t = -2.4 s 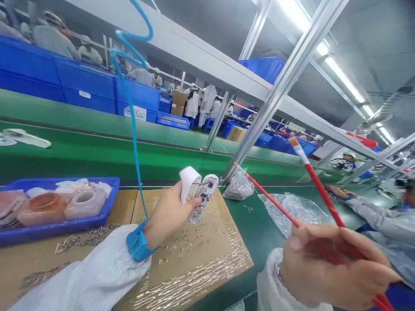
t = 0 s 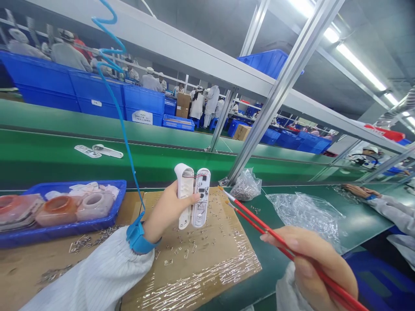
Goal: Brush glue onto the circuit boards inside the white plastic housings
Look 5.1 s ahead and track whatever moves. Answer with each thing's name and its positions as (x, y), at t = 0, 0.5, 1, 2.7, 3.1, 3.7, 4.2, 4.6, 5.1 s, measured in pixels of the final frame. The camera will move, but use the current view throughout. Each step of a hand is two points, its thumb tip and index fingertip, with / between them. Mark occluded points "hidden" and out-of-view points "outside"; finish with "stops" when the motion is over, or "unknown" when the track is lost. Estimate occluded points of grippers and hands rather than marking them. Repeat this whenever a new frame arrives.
pair of red glue brushes: (285, 246) (247, 248) (246, 250) hidden (260, 203) (259, 207) (244, 202) (249, 210) (227, 244)
white plastic housing with circuit board: (194, 196) (193, 197) (193, 197) (227, 166) stops
white plastic housing with circuit board: (99, 151) (99, 151) (99, 151) (152, 153) (170, 160) (238, 189) (224, 202) (204, 194) (185, 181)
left hand: (202, 192)/(197, 184) (200, 188)/(198, 185) (199, 187)/(197, 185) (179, 161)/(176, 157) (177, 149)/(174, 145) (213, 180)/(204, 179) (222, 207)/(216, 202) (208, 191)/(199, 184) (194, 177)/(185, 171)
right hand: (294, 262)/(283, 245) (246, 254)/(235, 251) (242, 255)/(232, 254) unknown

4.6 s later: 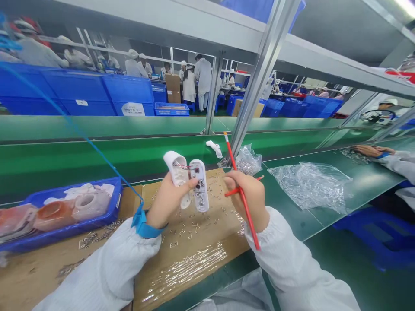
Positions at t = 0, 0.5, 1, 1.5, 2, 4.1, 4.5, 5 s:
pair of red glue brushes: (242, 190) (228, 222) (230, 226) (242, 197) (221, 189) (291, 180) (286, 187) (279, 197)
white plastic housing with circuit board: (189, 181) (170, 171) (170, 173) (170, 175) (164, 173) (168, 168) (178, 176) (175, 177)
left hand: (198, 177)/(190, 171) (179, 165)/(170, 160) (178, 164)/(171, 160) (176, 166)/(165, 162) (167, 163)/(157, 162) (176, 165)/(169, 159) (185, 176)/(181, 168) (182, 175)/(178, 166)
right hand: (222, 180)/(222, 181) (219, 220)/(220, 225) (225, 219)/(220, 221) (222, 192)/(225, 195) (201, 187)/(207, 188) (339, 192)/(282, 163) unknown

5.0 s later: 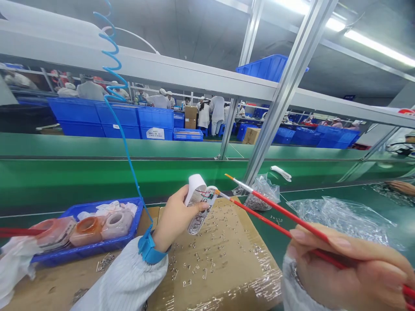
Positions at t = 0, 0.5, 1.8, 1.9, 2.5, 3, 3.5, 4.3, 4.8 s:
pair of red glue brushes: (314, 238) (305, 250) (259, 259) (256, 257) (289, 243) (317, 208) (295, 206) (314, 235) (290, 232)
white plastic housing with circuit board: (200, 203) (201, 204) (198, 207) (198, 208) (199, 210) (194, 178) (247, 176) stops
left hand: (207, 202)/(202, 192) (208, 203)/(201, 195) (206, 195)/(202, 189) (206, 196)/(203, 191) (207, 194)/(204, 190) (196, 169)/(196, 171) (249, 191)/(258, 177) (244, 201)/(237, 210) (241, 209)/(230, 214)
right hand: (397, 284)/(326, 244) (297, 252)/(287, 244) (258, 281)/(254, 290) (262, 290)/(264, 300) (310, 271)/(296, 261) (306, 203)/(310, 201) (272, 191)/(267, 186) (254, 213)/(247, 206) (251, 231)/(243, 219)

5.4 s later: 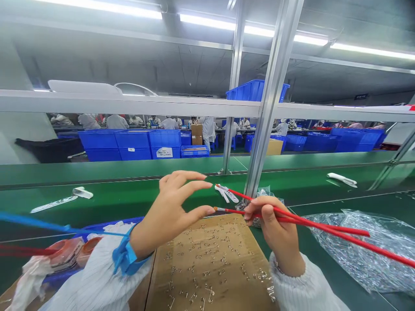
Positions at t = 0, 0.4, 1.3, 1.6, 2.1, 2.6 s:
pair of red glue brushes: (295, 219) (302, 221) (293, 231) (292, 218) (296, 216) (285, 213)
left hand: (212, 206)/(210, 187) (186, 239)/(170, 244) (202, 217)/(192, 232) (165, 211)/(157, 231) (170, 226)/(187, 224) (165, 206)/(169, 228)
right hand: (265, 207)/(253, 205) (275, 205)/(264, 207) (264, 215)/(250, 214) (283, 204)/(273, 208) (301, 204)/(293, 210) (291, 206)/(287, 211)

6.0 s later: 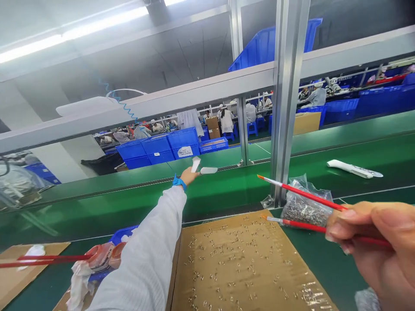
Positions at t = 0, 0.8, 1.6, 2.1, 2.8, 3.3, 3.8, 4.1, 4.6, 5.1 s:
pair of red glue brushes: (350, 223) (325, 245) (257, 255) (280, 271) (258, 306) (253, 303) (264, 293) (262, 296) (214, 275) (208, 276)
white plastic housing with circuit board: (201, 168) (200, 233) (204, 250) (174, 215) (157, 223) (158, 222) (156, 224) (147, 239) (129, 252) (125, 255)
left hand: (200, 170)/(199, 168) (204, 225)/(210, 210) (221, 233)/(215, 216) (181, 207)/(176, 198) (173, 208)/(168, 201) (173, 207)/(169, 196) (174, 209)/(169, 198) (180, 218)/(166, 210) (178, 229)/(159, 219) (181, 231)/(163, 226)
right hand: (364, 213)/(349, 222) (282, 220)/(278, 229) (240, 231)/(246, 237) (256, 254)/(253, 251) (250, 298)/(248, 303) (245, 297)/(243, 301) (255, 283)/(246, 287) (240, 266)/(235, 272) (203, 259)/(194, 264) (198, 258)/(191, 264)

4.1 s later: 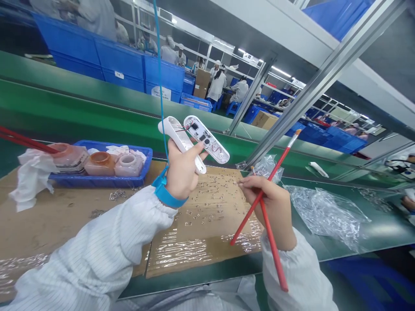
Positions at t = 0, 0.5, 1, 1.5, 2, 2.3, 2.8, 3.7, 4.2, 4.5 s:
pair of red glue brushes: (263, 199) (233, 186) (226, 186) (215, 204) (365, 180) (352, 183) (331, 182) (330, 193) (337, 189) (328, 199)
white plastic housing with circuit board: (195, 143) (188, 146) (188, 145) (192, 147) (206, 145) (213, 156) (216, 163) (217, 167) (213, 159) (215, 161)
left hand: (207, 143)/(189, 132) (210, 149)/(183, 136) (209, 152)/(188, 143) (203, 146)/(185, 135) (213, 147)/(200, 130) (218, 155)/(209, 135) (222, 163)/(213, 144) (222, 165)/(215, 145) (220, 157)/(211, 140) (222, 160)/(213, 141)
right hand: (246, 186)/(243, 188) (220, 177)/(217, 178) (216, 176)/(211, 178) (208, 191)/(200, 180) outside/(332, 168) (398, 197)/(328, 174) (334, 185)/(307, 177) (313, 195)/(313, 186) (329, 190)/(310, 181) (301, 188)/(289, 189)

